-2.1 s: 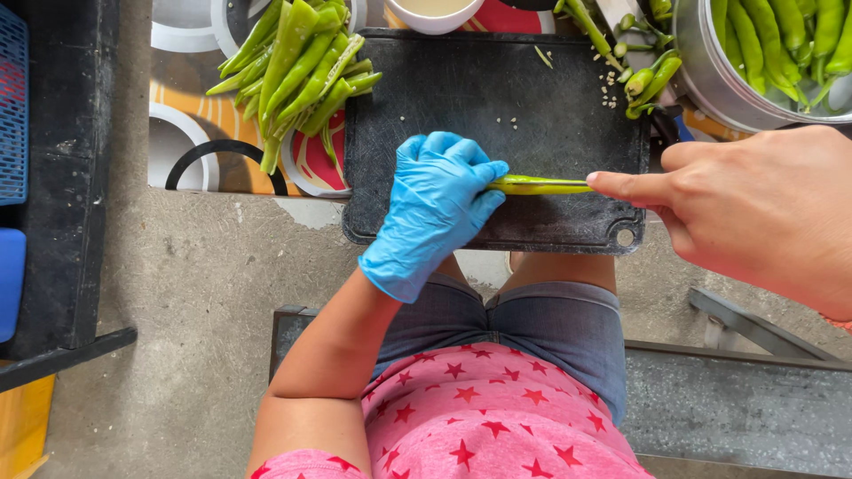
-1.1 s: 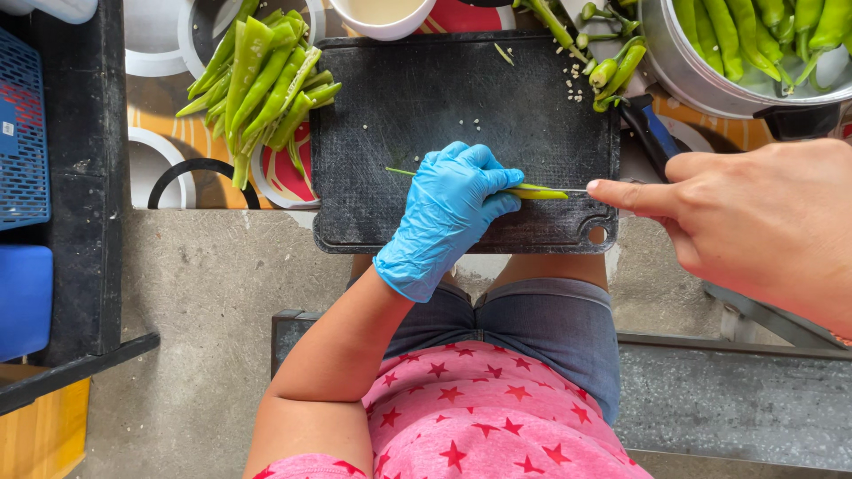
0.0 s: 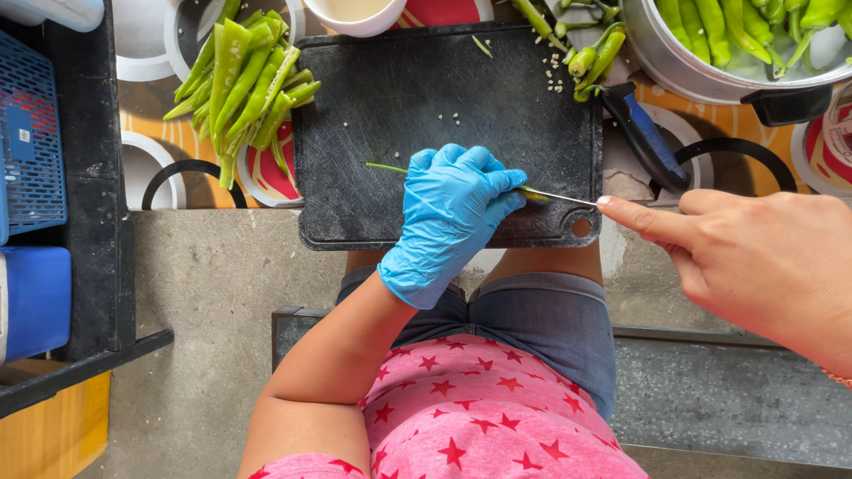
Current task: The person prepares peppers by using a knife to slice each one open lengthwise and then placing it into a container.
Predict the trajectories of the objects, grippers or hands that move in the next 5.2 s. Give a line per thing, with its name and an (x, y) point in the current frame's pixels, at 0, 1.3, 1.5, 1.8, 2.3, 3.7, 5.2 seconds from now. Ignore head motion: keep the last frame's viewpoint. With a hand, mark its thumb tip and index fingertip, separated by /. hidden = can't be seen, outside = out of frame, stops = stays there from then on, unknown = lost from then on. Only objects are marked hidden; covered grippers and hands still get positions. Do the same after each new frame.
small black-handled knife: (598, 205) (565, 206) (557, 198) (551, 199) (549, 190) (619, 82) (586, 232)
long green pepper: (479, 184) (438, 149) (439, 147) (443, 147) (444, 146) (442, 158) (449, 185)
left hand: (519, 203)/(519, 179) (482, 146)/(482, 111) (482, 148)/(484, 117) (486, 147)/(495, 113) (488, 147)/(500, 114) (466, 177)/(463, 137) (434, 222)/(460, 167)
right hand: (668, 241)/(615, 198) (576, 248)/(572, 201) (564, 238)/(561, 190) (561, 237)/(555, 189) (560, 230)/(551, 181) (628, 134)/(632, 81) (605, 275)/(602, 234)

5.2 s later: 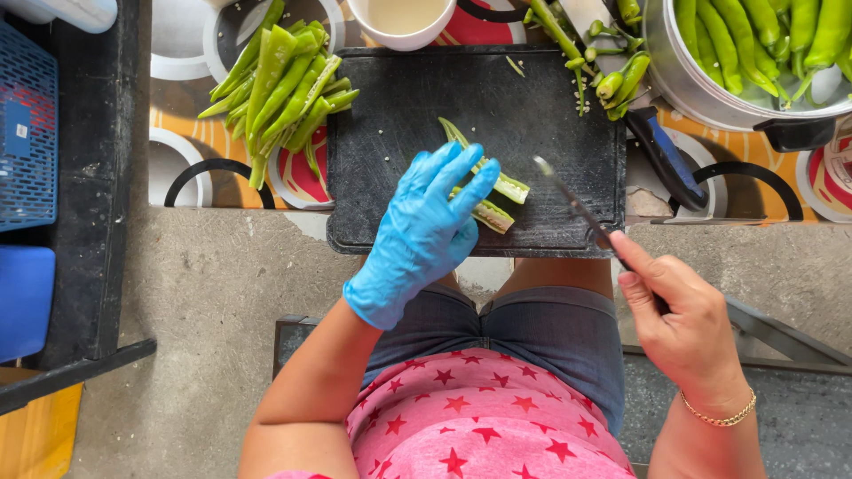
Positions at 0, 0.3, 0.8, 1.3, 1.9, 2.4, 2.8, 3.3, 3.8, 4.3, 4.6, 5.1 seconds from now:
small black-handled knife: (603, 234) (621, 205) (616, 155) (609, 161) (615, 162) (620, 164) (665, 157) (591, 229) (546, 217) (540, 213) (529, 209) (514, 204)
long green pepper: (479, 186) (482, 180) (238, 32) (257, 63) (277, 96) stops
long green pepper: hidden hidden hidden hidden outside outside (512, 177) (506, 200) (510, 201) (510, 204) (508, 205) (502, 203)
left hand: (460, 221)/(491, 169) (479, 197)/(501, 165) (255, 50)/(241, 17) outside (802, 77)/(818, 75) outside (475, 176)/(480, 151) (472, 211)/(482, 177) (474, 217)/(483, 184) stops
right hand: (620, 275)/(619, 236) (630, 240)/(639, 201) (617, 178)/(621, 145) (614, 186)/(615, 149) (614, 192)/(613, 189) (623, 188)/(625, 149) (664, 191)/(682, 148) (618, 263)/(593, 221) (613, 251)/(547, 221) (615, 245)/(545, 215) (608, 246)/(535, 207) (588, 246)/(517, 199)

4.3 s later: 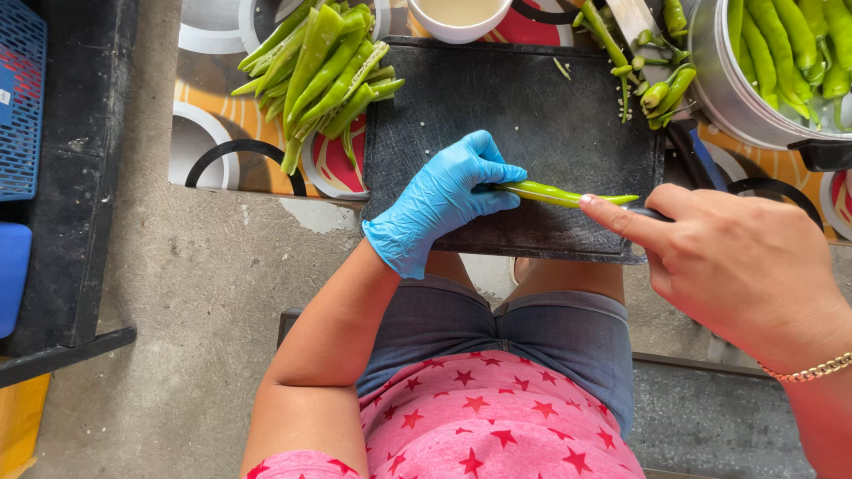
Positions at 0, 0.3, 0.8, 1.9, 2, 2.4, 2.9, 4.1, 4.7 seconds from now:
small black-handled knife: (590, 204) (580, 199) (568, 192) (576, 193) (573, 192) (579, 196) (604, 198) (626, 211) (633, 214)
long green pepper: (549, 193) (547, 194) (541, 192) (537, 193) stops
left hand: (511, 208)/(524, 175) (510, 208)/(524, 175) (511, 209)/(524, 176) (509, 206)/(521, 171) (528, 213)/(536, 175) (530, 209)/(536, 182) (548, 215)/(546, 189) (557, 224)/(568, 201) (575, 225)/(578, 205)
right hand: (668, 238)/(595, 206) (663, 238)/(587, 197) (644, 238)/(570, 187) (648, 235)/(577, 191) (649, 235)/(577, 192) (657, 241)/(586, 197) (690, 241)/(609, 198) (710, 247)/(630, 208) (717, 249)/(636, 211)

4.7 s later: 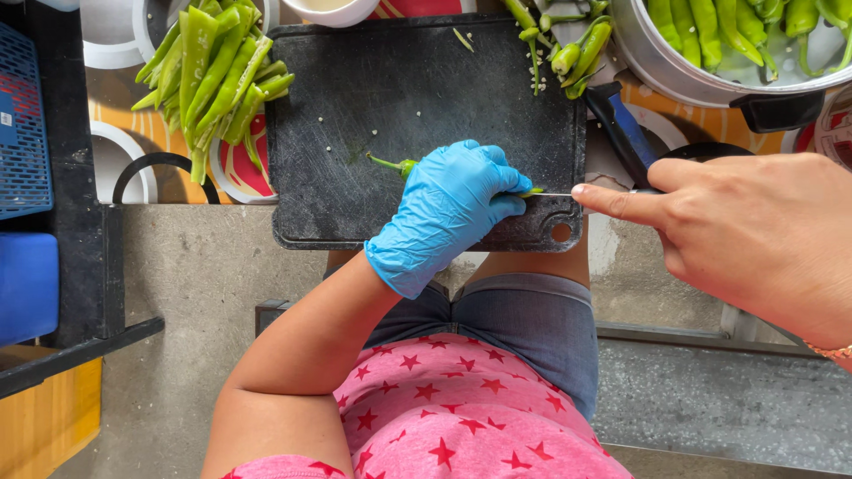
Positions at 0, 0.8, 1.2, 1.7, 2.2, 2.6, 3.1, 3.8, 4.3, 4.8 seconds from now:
small black-handled knife: (583, 196) (635, 205) (612, 231) (554, 200) (537, 201) (538, 200) (531, 176) (506, 120) (550, 195) (571, 87)
long green pepper: (471, 184) (467, 181) (445, 162) (435, 147) (437, 152) (439, 148) (440, 144) (438, 139) (438, 152) (417, 146)
left hand: (521, 212)/(524, 189) (510, 213)/(518, 192) (443, 215)/(471, 176) (469, 137)/(481, 103) (489, 135)/(485, 107) (488, 129)/(482, 107) (485, 129)/(481, 109) (483, 122)/(477, 114) (477, 163)/(465, 106) (444, 145)/(439, 113)
right hand: (678, 232)/(588, 191) (715, 239)/(642, 199) (629, 279)/(623, 222) (560, 246)/(558, 197) (544, 245)/(541, 195) (544, 247)/(540, 196) (539, 228)/(534, 174) (517, 176)/(509, 121) (564, 242)/(550, 194) (579, 135)/(572, 85)

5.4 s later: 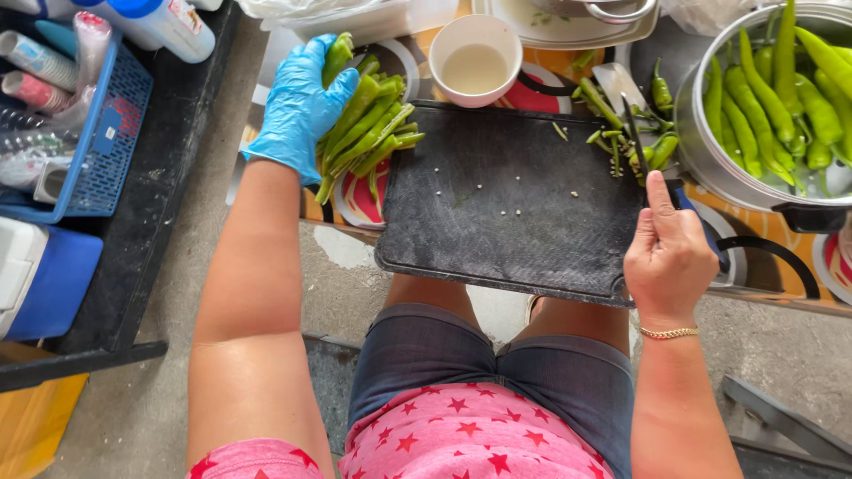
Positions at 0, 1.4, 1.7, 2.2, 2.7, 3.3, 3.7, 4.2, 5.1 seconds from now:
small black-handled knife: (644, 170) (660, 184) (650, 182) (627, 247) (573, 253) (563, 245) (563, 240) (550, 234) (538, 230)
long green pepper: (324, 87) (347, 121) stops
long green pepper: hidden outside (579, 178) (528, 229) (534, 235) (531, 231) stops
left hand: (351, 73)/(333, 41) outside (539, 139)/(543, 129) (490, 237)/(496, 215) (499, 242)/(507, 217) (499, 240)/(505, 216) (497, 242)/(505, 217) (498, 242)/(506, 217) (514, 250)/(522, 221)
right hand: (644, 200)/(651, 163) (653, 214)/(665, 176) (647, 210)/(656, 171) (643, 279)/(639, 234) (635, 289)/(577, 253) (624, 273)/(568, 238) (639, 274)/(572, 235) (622, 280)/(558, 230) (616, 260)/(541, 226)

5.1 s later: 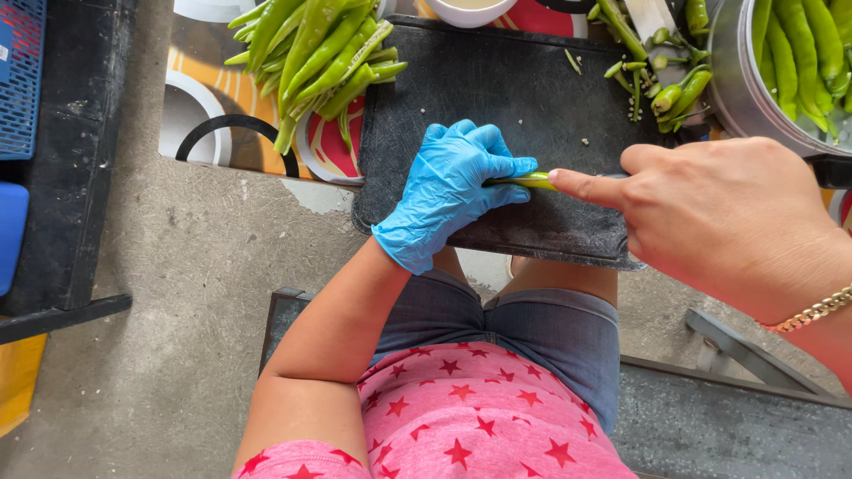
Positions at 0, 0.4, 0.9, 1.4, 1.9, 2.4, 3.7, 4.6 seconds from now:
small black-handled knife: (558, 180) (575, 181) (605, 182) (607, 188) (620, 194) (636, 205) (622, 223) (587, 202)
long green pepper: (538, 180) (546, 181) (550, 179) (550, 187) (542, 185) (534, 183) (491, 152) (493, 160)
left hand: (521, 202)/(532, 166) (520, 200)/(531, 169) (524, 204)/(542, 173) (564, 208)/(570, 180) (565, 208)/(568, 176) (562, 207)/(565, 177) (525, 154)/(530, 113) (539, 162)/(552, 128)
right hand: (651, 216)/(562, 175) (655, 244)/(587, 181) (695, 219)/(614, 180) (697, 220)/(610, 182) (709, 231)/(629, 185) (725, 247)/(648, 202) (627, 269)/(632, 222) (592, 251)/(591, 201)

